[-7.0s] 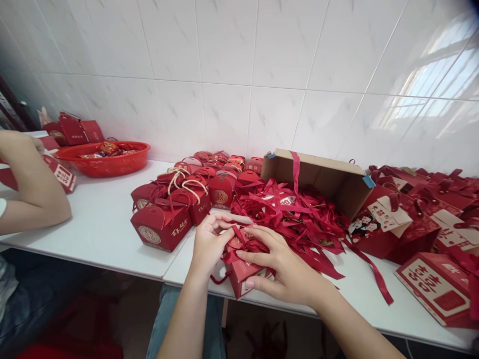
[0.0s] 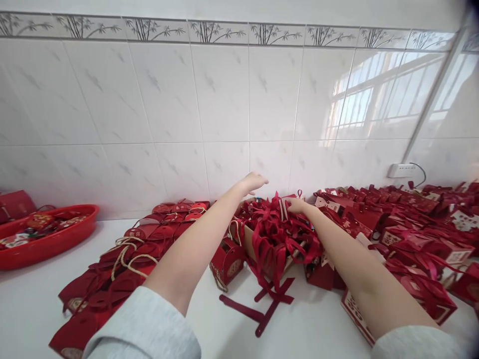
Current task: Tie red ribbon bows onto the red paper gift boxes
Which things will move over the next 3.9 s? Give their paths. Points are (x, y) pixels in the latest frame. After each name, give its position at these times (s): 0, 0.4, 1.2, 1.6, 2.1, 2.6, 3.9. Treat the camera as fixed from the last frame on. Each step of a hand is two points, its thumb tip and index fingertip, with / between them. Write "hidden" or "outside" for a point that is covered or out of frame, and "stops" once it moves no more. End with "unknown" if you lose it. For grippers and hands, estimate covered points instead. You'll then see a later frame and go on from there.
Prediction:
open cardboard box: (271, 242) (268, 244) (266, 234) (264, 236) (265, 234) (265, 230) (271, 230)
pile of red ribbons: (274, 229) (272, 232) (268, 225) (266, 224) (267, 223) (266, 223) (271, 222)
small rounded red box with gold emblem: (228, 262) (226, 262) (221, 257) (193, 257) (188, 255) stops
dark red handle strip: (241, 308) (241, 308) (241, 308) (241, 308) (241, 308) (256, 312) (245, 330)
left hand: (269, 183)/(266, 182) (228, 245)/(227, 237) (215, 238)/(213, 245) (187, 233)/(189, 229) (251, 257)/(243, 240) (258, 332)/(258, 274) (240, 240)/(238, 237)
right hand: (280, 210)/(282, 207) (281, 206)/(282, 198) (258, 258)/(262, 249) (265, 251)/(262, 248) (265, 248)/(263, 237) (274, 245)/(273, 234) (285, 246)/(281, 236)

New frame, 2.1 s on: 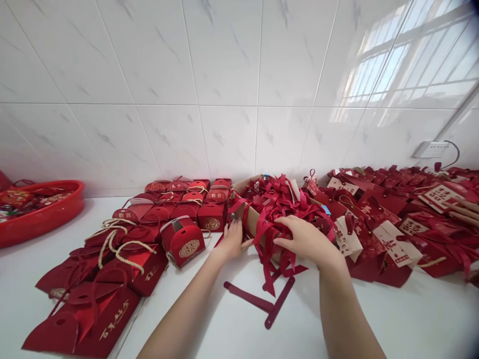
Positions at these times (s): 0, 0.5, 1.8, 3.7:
open cardboard box: (275, 219) (281, 218) (293, 220) (315, 217)
pile of red ribbons: (278, 207) (283, 209) (293, 210) (312, 202)
dark red handle strip: (249, 297) (264, 303) (260, 346) (260, 346)
dark red handle strip: hidden hidden (239, 226) (250, 294)
left hand: (257, 244)/(248, 224) (267, 325)/(264, 260) (245, 225)/(242, 222) (244, 309)/(246, 303)
right hand: (277, 237)/(274, 224) (292, 238)/(288, 222) (307, 240)/(299, 225) (430, 228)/(425, 221)

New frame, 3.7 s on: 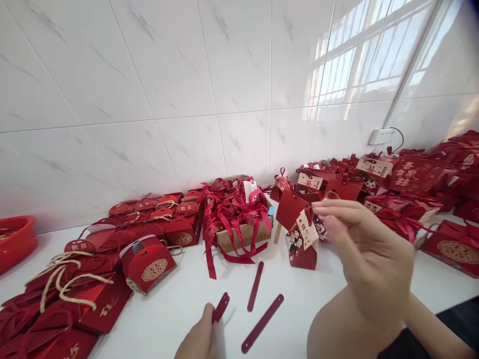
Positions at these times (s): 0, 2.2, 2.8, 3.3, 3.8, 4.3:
open cardboard box: (237, 223) (239, 222) (227, 222) (239, 215) (243, 218) (246, 220)
pile of red ribbons: (234, 209) (236, 206) (225, 208) (235, 202) (240, 208) (243, 209)
left hand: (213, 325)/(217, 318) (232, 217)/(225, 210) (203, 256)/(203, 240) (174, 287)/(185, 260) (183, 262)/(190, 249) (215, 245)/(215, 216)
right hand: (327, 219)/(321, 213) (338, 239)/(322, 247) (233, 221)/(230, 226) (225, 226)/(224, 228) (230, 247)/(221, 237) (279, 240)/(280, 233)

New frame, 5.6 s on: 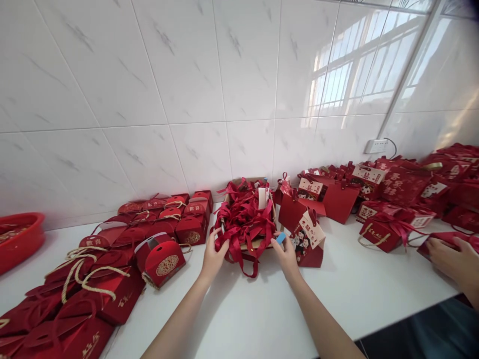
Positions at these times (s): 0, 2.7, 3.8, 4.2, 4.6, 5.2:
open cardboard box: (247, 225) (257, 209) (246, 203) stops
pile of red ribbons: (245, 217) (256, 209) (249, 223) (250, 229) (249, 233) (253, 231)
white card tag with red print: hidden hidden (230, 243) (228, 257) stops
right hand: (272, 239)/(274, 236) (277, 235)/(296, 224) (273, 230)/(278, 223) (271, 236)/(274, 230) (270, 244)/(276, 248) (235, 231)/(237, 222)

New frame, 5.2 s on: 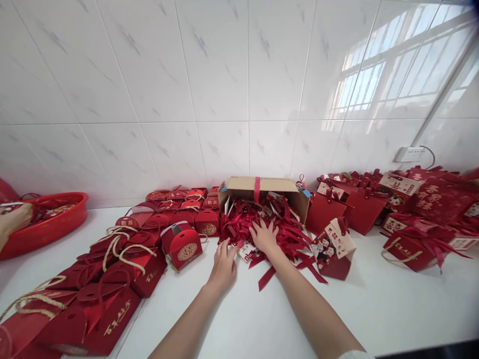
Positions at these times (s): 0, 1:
right hand: (251, 227)/(253, 218) (267, 241)/(267, 243)

